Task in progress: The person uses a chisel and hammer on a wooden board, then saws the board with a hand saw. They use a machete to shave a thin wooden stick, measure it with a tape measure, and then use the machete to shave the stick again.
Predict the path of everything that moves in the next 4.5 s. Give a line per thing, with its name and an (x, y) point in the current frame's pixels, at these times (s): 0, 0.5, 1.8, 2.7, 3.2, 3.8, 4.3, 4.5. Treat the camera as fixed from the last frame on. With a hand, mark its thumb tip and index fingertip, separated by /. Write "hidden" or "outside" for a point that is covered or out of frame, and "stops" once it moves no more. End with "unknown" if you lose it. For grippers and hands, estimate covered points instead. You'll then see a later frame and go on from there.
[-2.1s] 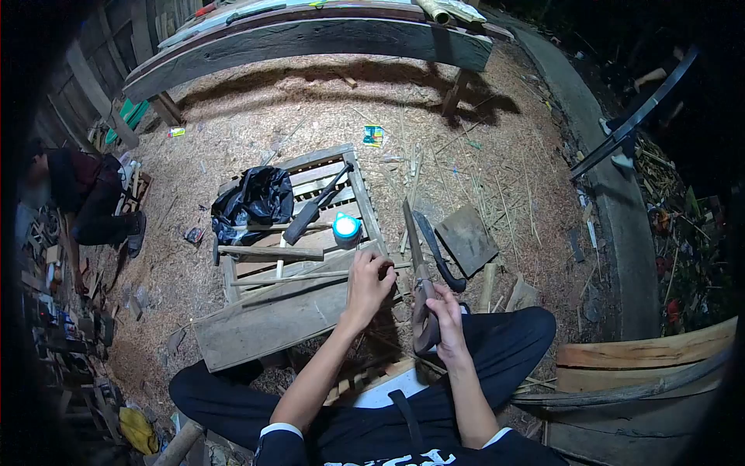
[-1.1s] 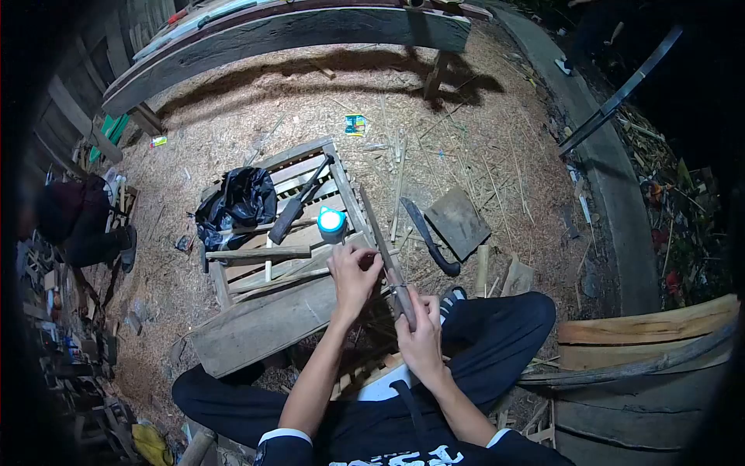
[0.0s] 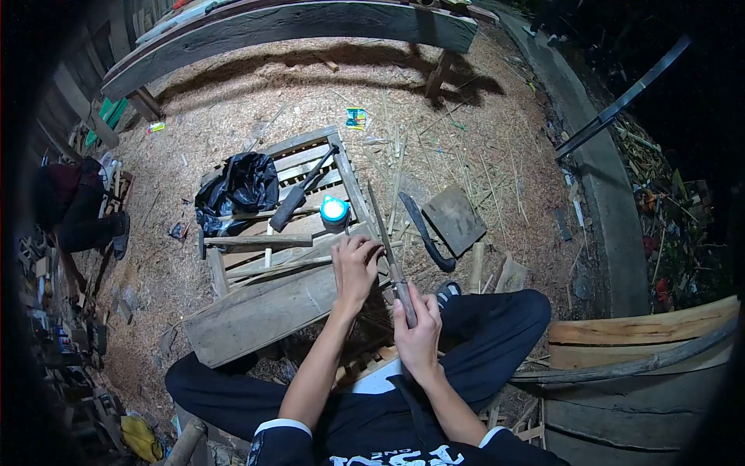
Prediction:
hand saw with brown handle: (393, 264) (396, 269) (395, 267) (396, 273) (400, 282) stops
right hand: (396, 301)/(410, 279) (402, 307)/(415, 285) (400, 300)/(410, 274) (406, 309)/(414, 285) (409, 318)/(418, 294) (412, 315)/(422, 292) (402, 315)/(411, 291) (407, 318)/(417, 294)

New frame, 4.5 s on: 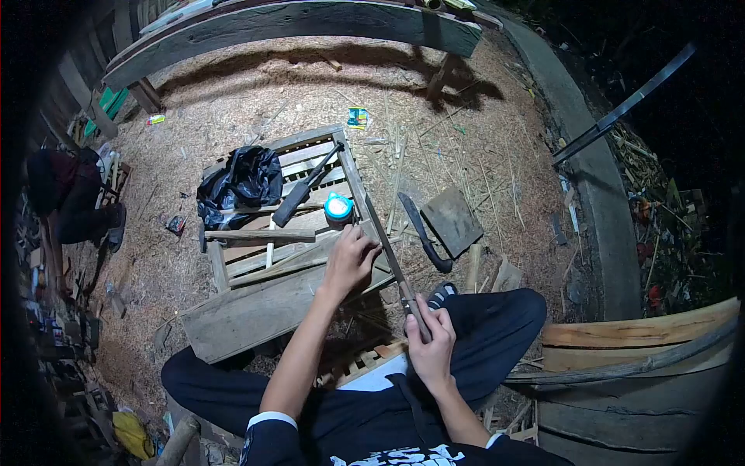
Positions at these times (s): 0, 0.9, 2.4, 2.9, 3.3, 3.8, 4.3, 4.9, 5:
hand saw with brown handle: (399, 278) (406, 291) (404, 277) (401, 270) (403, 273) (395, 258) (400, 267) stops
right hand: (410, 315)/(420, 291) (418, 329)/(427, 306) (413, 312)/(421, 289) (412, 301)/(420, 281) (412, 301)/(418, 281) (405, 289)/(413, 269) (408, 299)/(415, 277) (405, 299)/(411, 281) (402, 299)/(409, 281)

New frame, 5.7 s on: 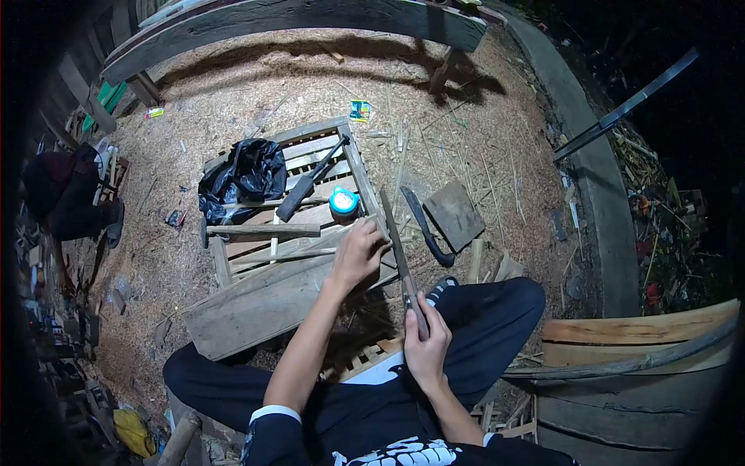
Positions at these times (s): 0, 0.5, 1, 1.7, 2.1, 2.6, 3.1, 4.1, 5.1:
hand saw with brown handle: (405, 276) (403, 273) (401, 255) (407, 256) (413, 278) (409, 265) (406, 247) (418, 280) (414, 275)
right hand: (411, 305)/(419, 286) (409, 307)/(418, 290) (405, 289)/(414, 273) (417, 292)/(425, 275) (420, 312)/(428, 294) (415, 299)/(425, 281) (410, 275)/(419, 261) (425, 311)/(433, 293) (423, 307)/(431, 290)

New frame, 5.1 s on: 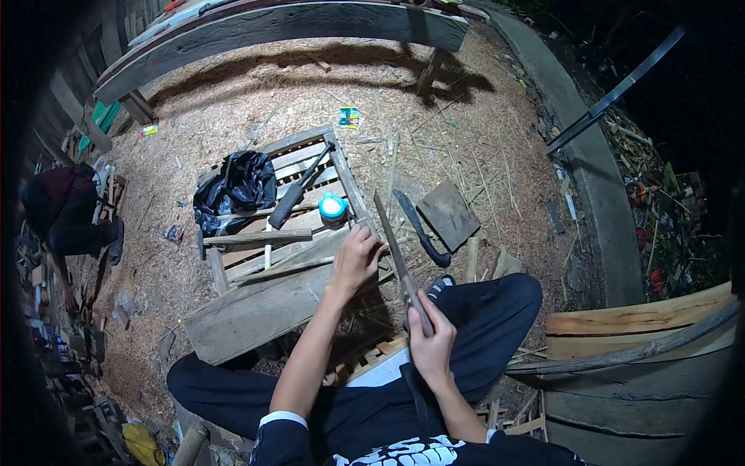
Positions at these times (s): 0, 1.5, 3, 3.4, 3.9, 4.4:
hand saw with brown handle: (403, 274) (411, 283) (400, 256) (406, 277) stops
right hand: (413, 305)/(421, 288) (421, 315)/(428, 297) (411, 286)/(418, 271) (419, 309)/(426, 291) stops

